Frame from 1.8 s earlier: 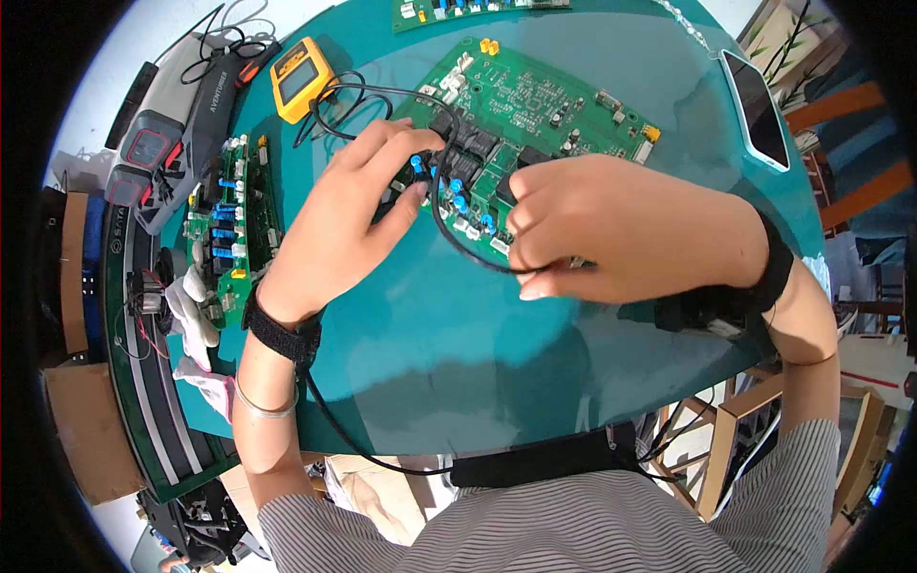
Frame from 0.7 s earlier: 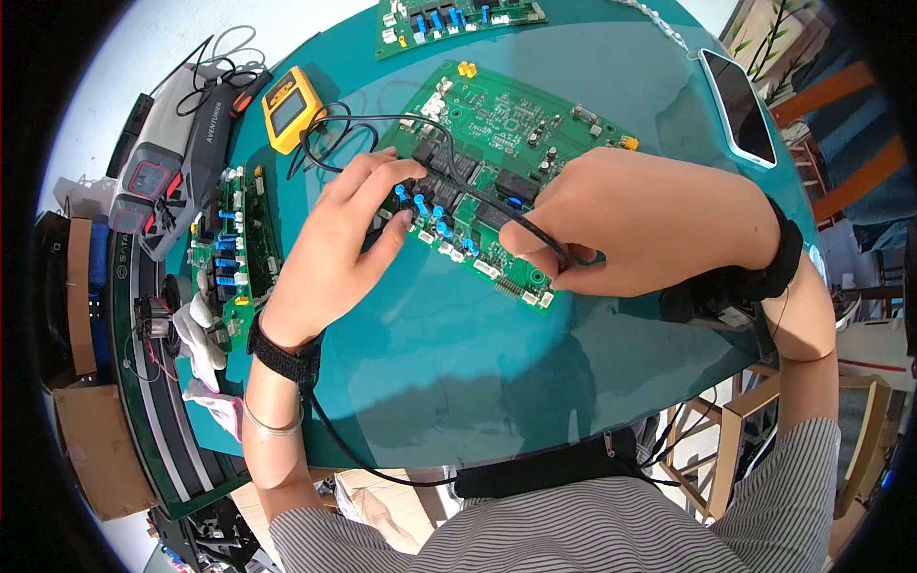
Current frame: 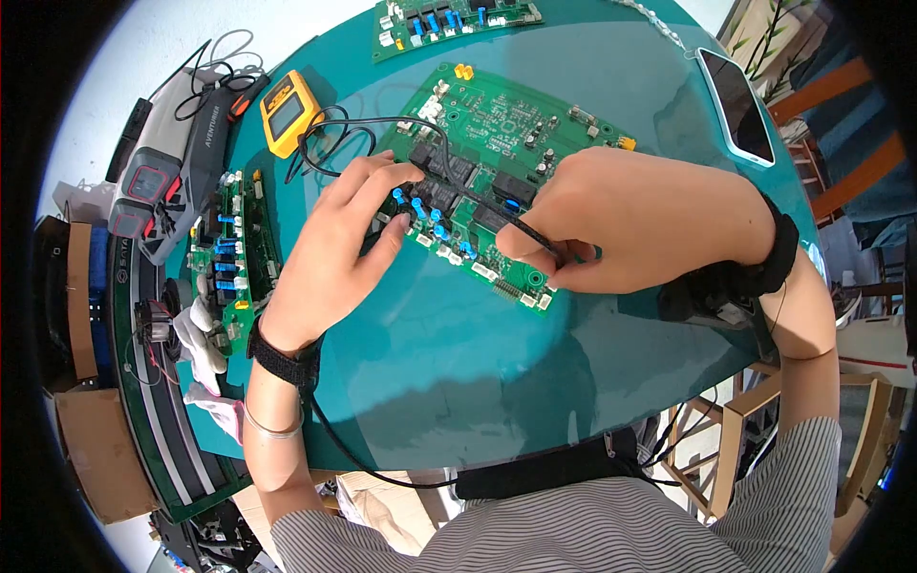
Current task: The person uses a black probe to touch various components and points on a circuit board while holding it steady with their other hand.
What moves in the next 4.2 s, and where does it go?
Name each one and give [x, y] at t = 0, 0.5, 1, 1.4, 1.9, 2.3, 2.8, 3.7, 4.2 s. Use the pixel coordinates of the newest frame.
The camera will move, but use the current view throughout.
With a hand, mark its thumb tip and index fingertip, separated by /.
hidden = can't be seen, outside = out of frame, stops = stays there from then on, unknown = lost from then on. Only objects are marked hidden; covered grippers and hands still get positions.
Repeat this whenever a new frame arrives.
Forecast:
large green circuit board: [494, 169] [494, 168] [493, 168] [493, 170] [493, 169] [493, 170] [494, 168] [517, 177] [512, 176]
black probe with cable: [532, 233] [535, 227] [540, 216] [536, 226] [538, 223] [548, 214] [538, 218] [498, 225] [504, 216]
left hand: [397, 219]/[413, 176] [395, 220]/[413, 177] [399, 220]/[415, 176] [395, 220]/[412, 177] [396, 220]/[414, 178] [395, 221]/[415, 176] [394, 222]/[414, 179] [410, 242]/[429, 211] [412, 239]/[433, 210]
right hand: [548, 265]/[569, 256] [557, 267]/[565, 256] [562, 271]/[567, 249] [564, 271]/[569, 252] [562, 270]/[575, 247] [568, 261]/[580, 234] [560, 260]/[580, 248] [510, 274]/[509, 258] [514, 280]/[516, 261]

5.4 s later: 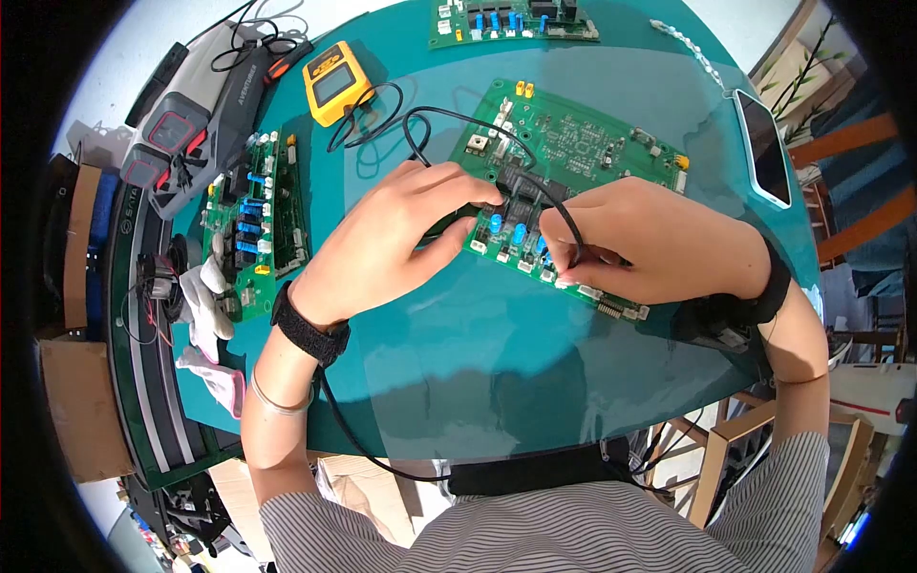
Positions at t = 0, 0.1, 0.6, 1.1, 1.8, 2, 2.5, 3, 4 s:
black probe with cable: [567, 219] [573, 219] [579, 219] [590, 220] [583, 214] [583, 231] [589, 216] [589, 219] [585, 227]
right hand: [568, 277]/[574, 263] [570, 279]/[577, 263] [571, 285]/[579, 264] [574, 285]/[578, 264] [588, 287]/[596, 264] [607, 292]/[612, 270] [593, 287]/[594, 264] [596, 290]/[595, 264] [603, 286]/[601, 271]

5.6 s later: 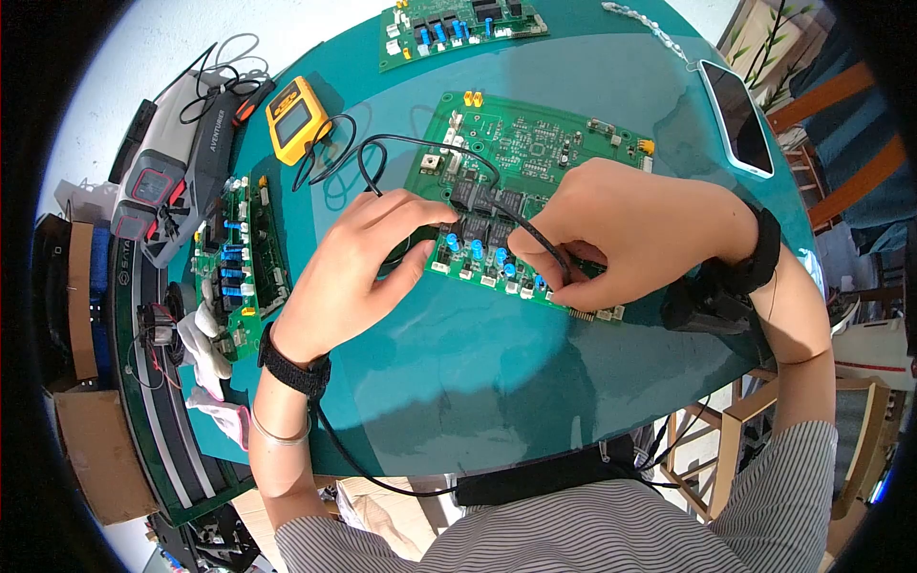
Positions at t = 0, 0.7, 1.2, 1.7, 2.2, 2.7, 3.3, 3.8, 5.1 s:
black probe with cable: [542, 239] [510, 203] [469, 233] [498, 203] [491, 209] [489, 207] [483, 222] [475, 234] [498, 212]
right hand: [564, 301]/[564, 283] [510, 278]/[521, 265] [471, 268]/[466, 249] [476, 250]/[480, 236] [482, 254]/[475, 241] [478, 254]/[473, 241] [482, 262]/[474, 248] [477, 273]/[471, 254] [487, 257]/[485, 248]

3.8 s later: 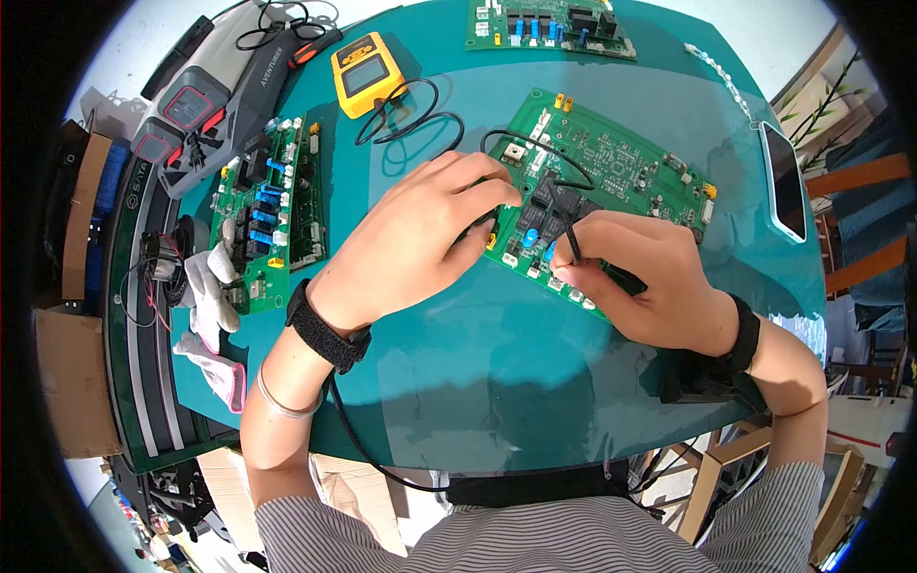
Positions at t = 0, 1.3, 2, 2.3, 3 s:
black probe with cable: [570, 235] [597, 220] [594, 219] [580, 223] [622, 192]
right hand: [562, 274]/[564, 254] [575, 261]/[577, 251] [585, 246]/[571, 236] [579, 252]/[562, 234] [596, 242]/[584, 227]

